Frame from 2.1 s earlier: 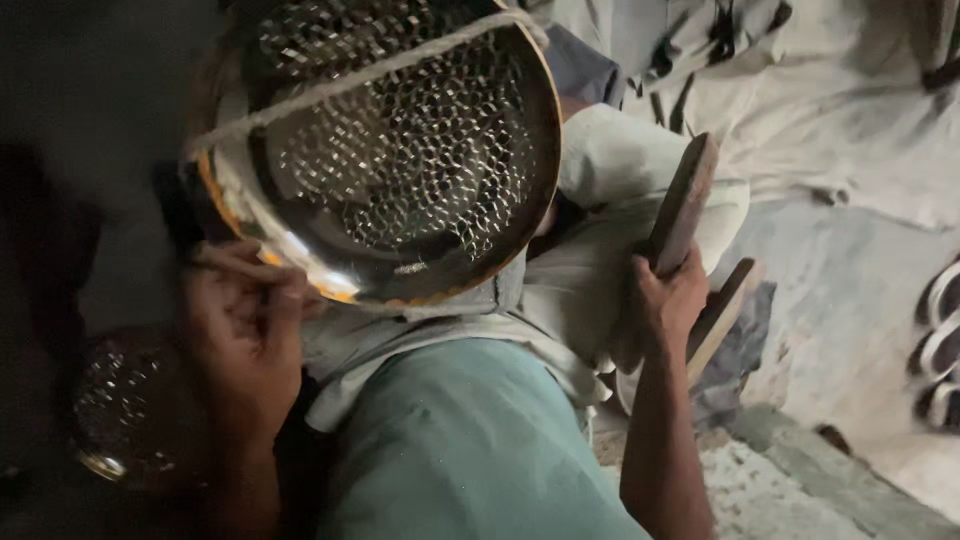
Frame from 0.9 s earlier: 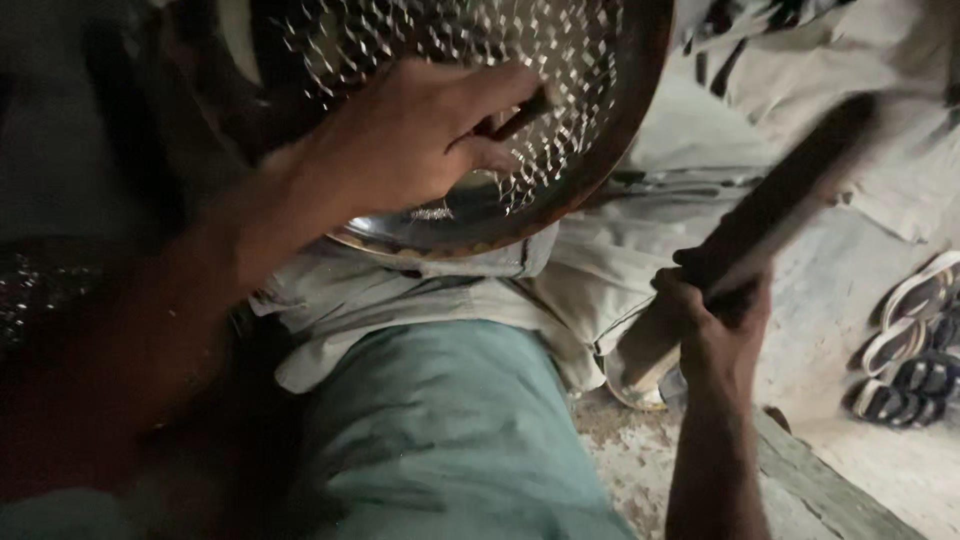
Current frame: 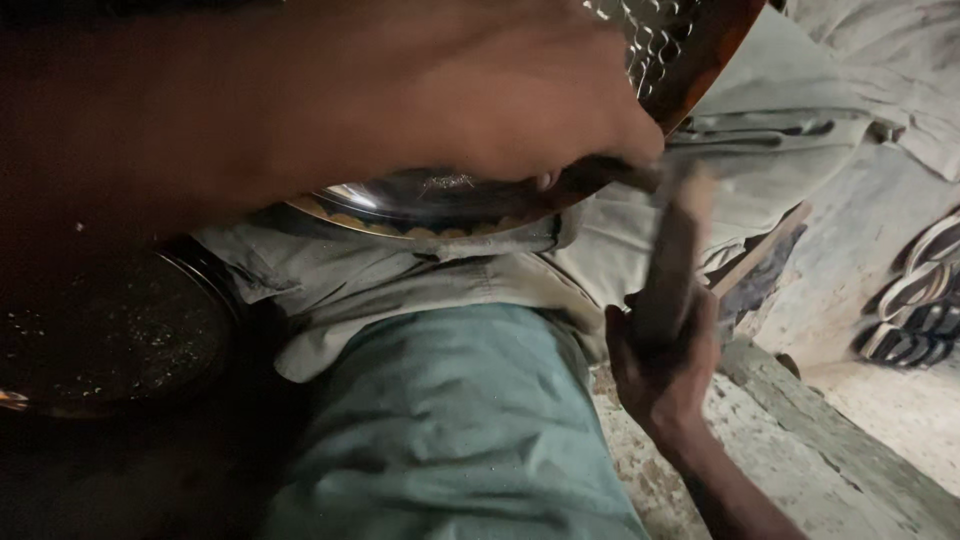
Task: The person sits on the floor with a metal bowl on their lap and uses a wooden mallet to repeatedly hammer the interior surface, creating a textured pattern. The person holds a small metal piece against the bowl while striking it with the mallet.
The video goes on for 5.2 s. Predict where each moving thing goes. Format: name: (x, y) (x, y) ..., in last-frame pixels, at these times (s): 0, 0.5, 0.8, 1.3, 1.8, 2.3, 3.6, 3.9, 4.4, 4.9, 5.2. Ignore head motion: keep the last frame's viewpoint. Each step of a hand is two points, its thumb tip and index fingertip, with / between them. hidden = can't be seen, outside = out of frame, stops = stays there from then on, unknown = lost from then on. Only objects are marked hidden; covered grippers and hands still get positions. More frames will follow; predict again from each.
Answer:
flat wooden mallet: (667, 285) (699, 305) (696, 261) (815, 119) (783, 17) (883, 113) (756, 219) (754, 153) (800, 27) (873, 97) (872, 110)
small metal punch: (607, 170) (622, 191) (627, 155) (560, 45) (427, 55) (555, 51) (606, 138) (557, 97) (439, 73) (523, 64) (519, 67)
left hand: (633, 155)/(662, 150) (541, 142)/(599, 135) (616, 121)/(621, 124) (537, 71)/(567, 14) (490, 98)/(447, 47) (551, 112)/outside (558, 126)/(587, 119) (531, 118)/(570, 72) (481, 116)/(454, 36) (530, 122)/(535, 24) (516, 123)/(519, 51)
right hand: (621, 318)/(668, 298) (612, 336)/(652, 304) (637, 294)/(702, 259) (745, 186)/(790, 133) (763, 170)/(828, 101) (764, 185)/(840, 119) (693, 246)/(749, 205) (763, 207)/(800, 136) (781, 134)/(798, 23) (769, 160)/(792, 86) (773, 173)/(798, 106)

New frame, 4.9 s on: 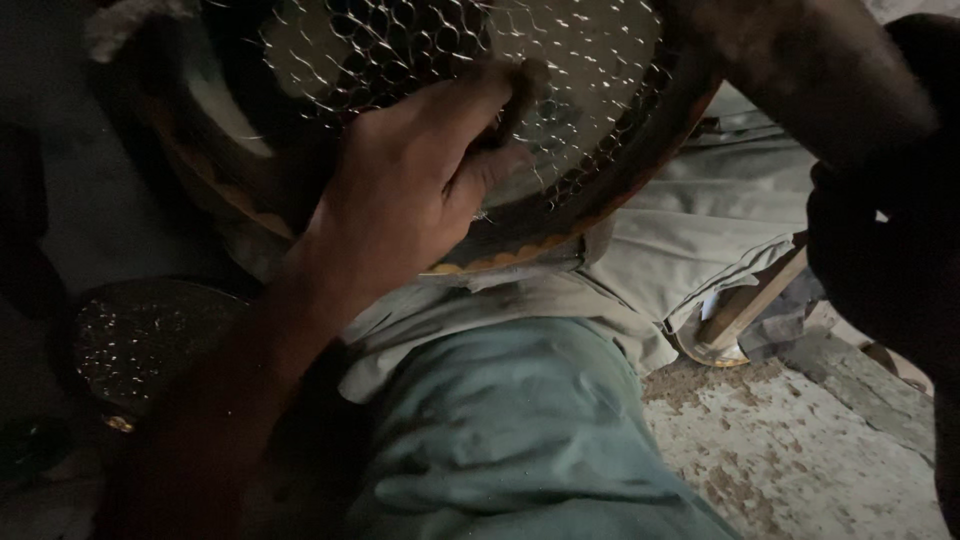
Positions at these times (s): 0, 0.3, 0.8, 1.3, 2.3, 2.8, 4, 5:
flat wooden mallet: (862, 98) (871, 105) (734, 270) (713, 238) (644, 17) (835, 11) (732, 243) outside
small metal punch: (513, 111) (512, 111) (592, 196) (581, 186) (421, 138) (492, 116) (591, 190) (433, 138)
left hand: (527, 157)/(517, 79) (516, 158)/(509, 99) (542, 186)/(581, 171) (542, 169)/(573, 160) (466, 161)/(415, 103) (515, 154)/(496, 92) (554, 168)/(579, 156) (480, 167)/(435, 130)
right hand: (768, 164)/(778, 95) (778, 173)/(793, 109) (716, 283)/(741, 255) (718, 262)/(752, 219) (780, 88)/outside (869, 79)/outside (712, 265)/(762, 215) (772, 53)/outside

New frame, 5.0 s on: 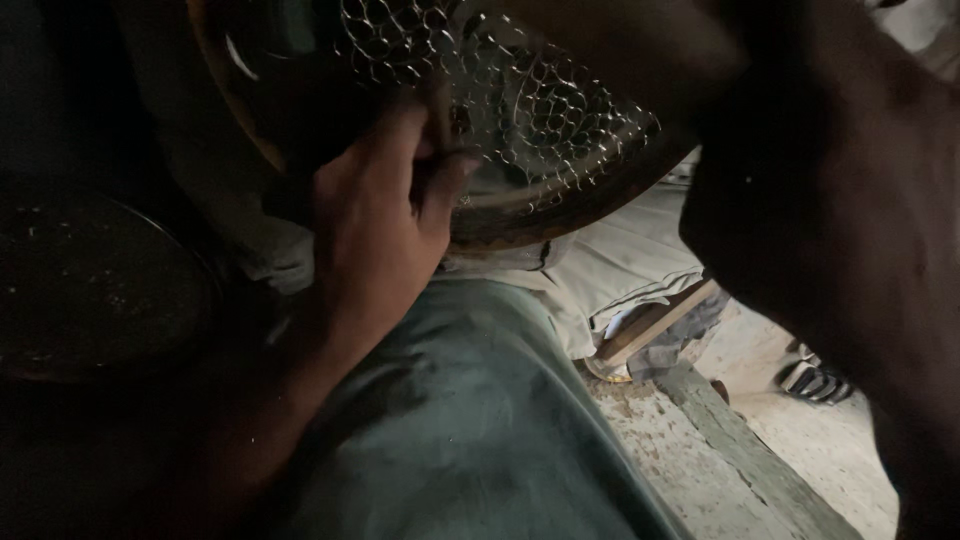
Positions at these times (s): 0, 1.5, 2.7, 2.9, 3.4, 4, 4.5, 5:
flat wooden mallet: (698, 52) (690, 286) (673, 25) (706, 119) (795, 108) (765, 86) (795, 182) (750, 243)
small metal punch: (439, 120) (572, 213) (445, 130) (452, 152) (478, 112) (481, 122) (522, 134) (558, 166)
left hand: (476, 159)/(446, 113) (541, 200)/(565, 188) (482, 169)/(445, 114) (491, 161)/(457, 107) (500, 163)/(471, 111) (508, 169)/(486, 115) (521, 176)/(517, 124) (519, 173)/(548, 157)
right hand: (737, 131)/outside (652, 299)/(698, 263) (759, 91)/outside (812, 152)/(776, 77) (859, 144)/(861, 92) (805, 151)/(804, 71) (775, 204)/(793, 161) (700, 278)/(754, 222)

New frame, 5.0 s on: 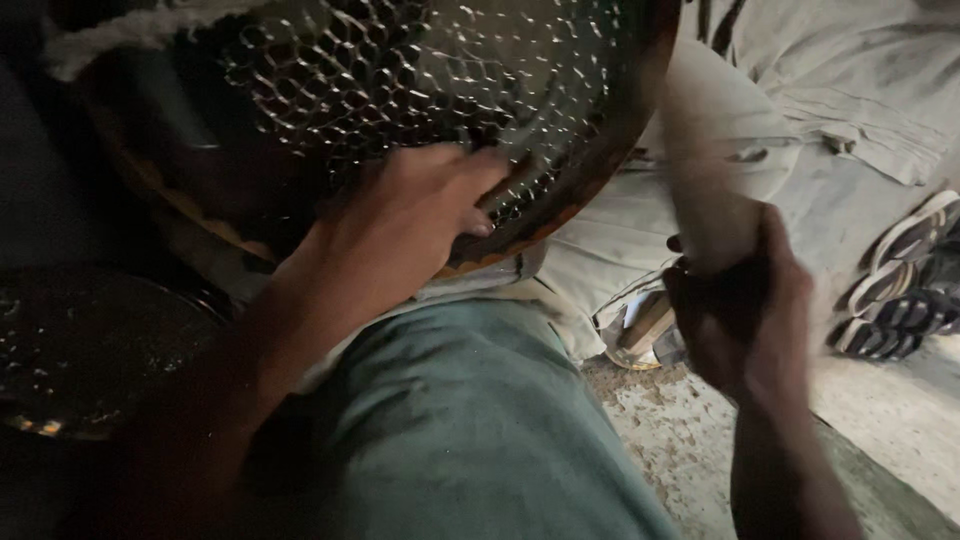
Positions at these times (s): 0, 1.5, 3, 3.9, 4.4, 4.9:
flat wooden mallet: (717, 225) (614, 117) (686, 236) (677, 144) (794, 146) (702, 168)
small metal punch: (506, 181) (415, 173) (507, 192) (408, 204) (307, 208) (207, 258)
left hand: (468, 195)/(495, 174) (449, 198)/(404, 153) (479, 189)/(499, 169) (458, 190)/(422, 159) (383, 180)/(336, 157) (200, 203)/(214, 211)
right hand: (673, 267)/(717, 203) (695, 127)/(648, 63) (718, 257)/(718, 201) (724, 137)/(690, 96) (798, 213)/(863, 123) (657, 195)/(712, 172)

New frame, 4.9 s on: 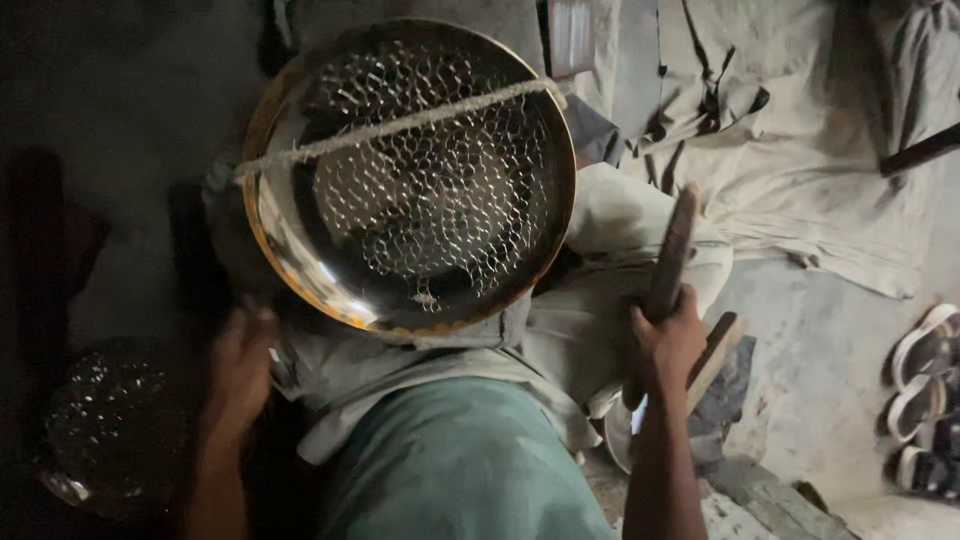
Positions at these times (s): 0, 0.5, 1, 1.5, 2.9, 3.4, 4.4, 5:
flat wooden mallet: (665, 285) (693, 328) (691, 333) (693, 290) (693, 274) (542, 153) (632, 214) (621, 356)
small metal punch: (267, 342) (381, 246) (244, 207) hidden (365, 269) (369, 272) (454, 248) (526, 304)
shiny hammered metal bowl: (408, 177) (478, 215) (405, 175) (380, 205) stops
frayed white rope: (402, 125) (380, 208) (397, 153) (385, 169) stops
left hand: (273, 300)/(280, 308) (354, 257)/(333, 265) (267, 201)/(262, 207) (270, 227)/(198, 183) (408, 273)/(370, 269) (413, 275)/(361, 263) (464, 277)/(453, 233) (493, 298)/(511, 287)
right hand: (631, 307)/(674, 288) (664, 372)/(667, 343) (661, 370)/(667, 341) (661, 309)/(684, 292) (651, 300)/(678, 270) (587, 189)/(548, 126) (640, 250)/(620, 190) (618, 377)/(640, 337)

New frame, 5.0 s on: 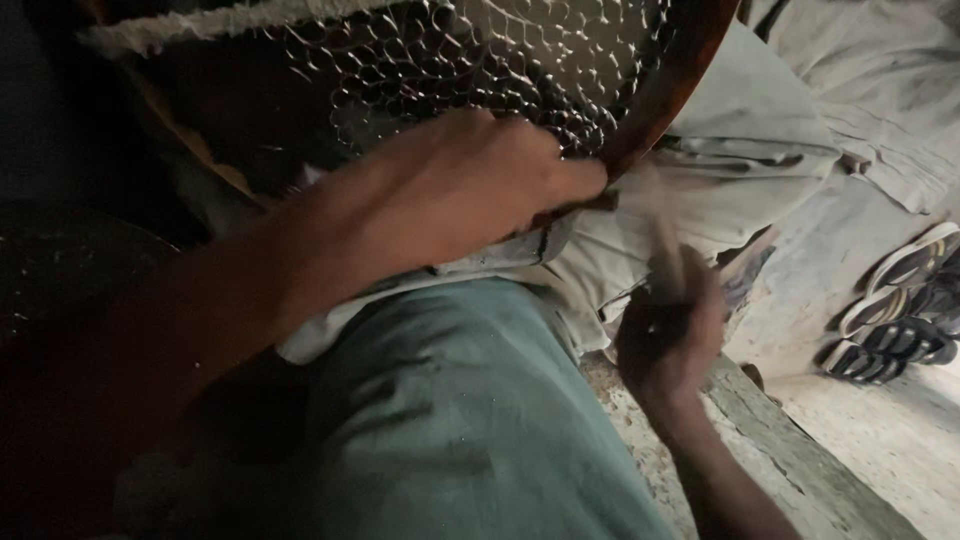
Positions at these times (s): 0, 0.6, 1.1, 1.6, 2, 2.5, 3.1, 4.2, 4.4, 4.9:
flat wooden mallet: (667, 270) (756, 198) (739, 140) (619, 33) (628, 75) outside (811, 101) (745, 229) (777, 229) (709, 188)
small metal punch: (585, 204) (532, 116) (534, 113) (399, 120) (403, 178) (379, 116) (504, 105) (574, 140) (582, 160) (563, 128)
left hand: (542, 190)/(567, 176) (525, 148)/(547, 72) (505, 136)/(538, 96) (448, 141)/(398, 89) (449, 142)/(397, 106) (449, 132)/(398, 117) (517, 143)/(509, 89) (539, 135)/(589, 105) (536, 145)/(573, 137) (534, 131)/(563, 93)
right hand: (655, 292)/(701, 253) (705, 236)/(783, 180) (731, 189)/(758, 118) (739, 97)/outside (748, 135)/outside (758, 78)/outside (807, 161)/(856, 49) (681, 263)/(757, 229) (680, 260)/(761, 217) (710, 243)/(743, 186)

